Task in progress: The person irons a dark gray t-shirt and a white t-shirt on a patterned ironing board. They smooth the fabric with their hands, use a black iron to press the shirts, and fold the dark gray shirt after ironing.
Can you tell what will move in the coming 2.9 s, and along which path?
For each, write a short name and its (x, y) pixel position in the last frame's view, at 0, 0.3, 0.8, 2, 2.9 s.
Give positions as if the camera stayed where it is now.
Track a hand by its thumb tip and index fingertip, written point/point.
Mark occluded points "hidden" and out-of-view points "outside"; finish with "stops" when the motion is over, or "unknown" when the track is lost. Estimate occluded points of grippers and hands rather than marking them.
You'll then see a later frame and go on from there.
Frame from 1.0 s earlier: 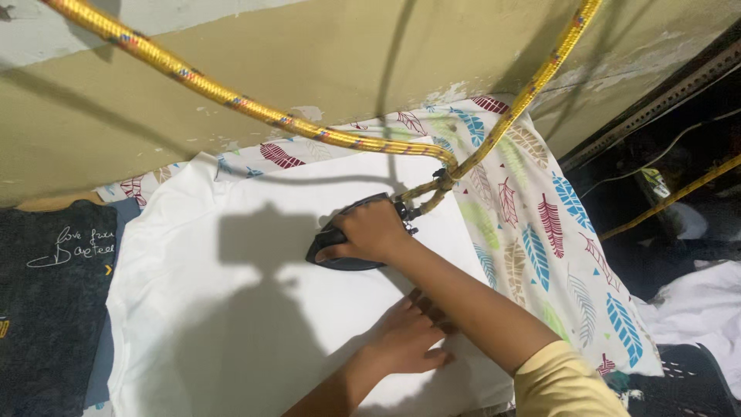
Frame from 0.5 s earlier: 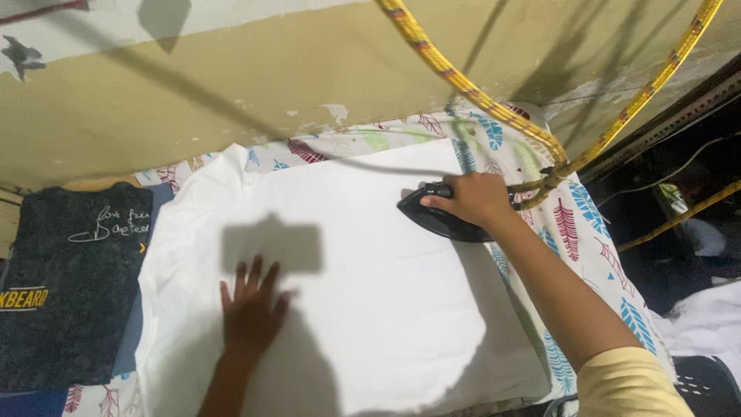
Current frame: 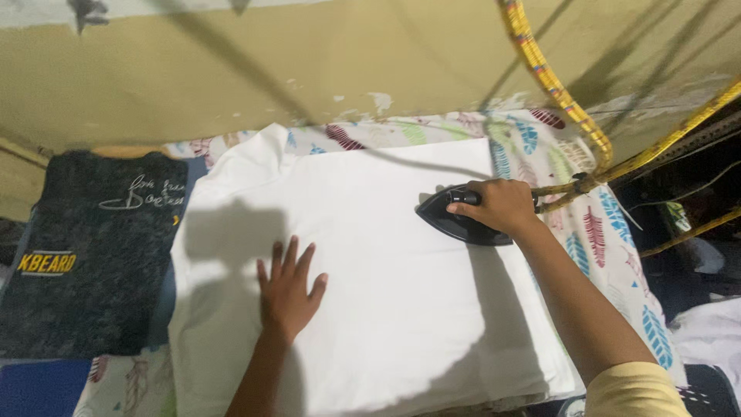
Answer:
black clothes iron: (469, 215) (386, 232) (251, 235) (239, 241) (234, 241)
left hand: (324, 275)/(309, 242) (314, 278)/(299, 247) (199, 266)/(183, 239) (203, 267)/(177, 238) (189, 263)/(173, 235)
right hand: (449, 213)/(471, 200) (357, 235)/(385, 215) (201, 234)/(250, 221) (212, 240)/(244, 215) (203, 246)/(234, 220)

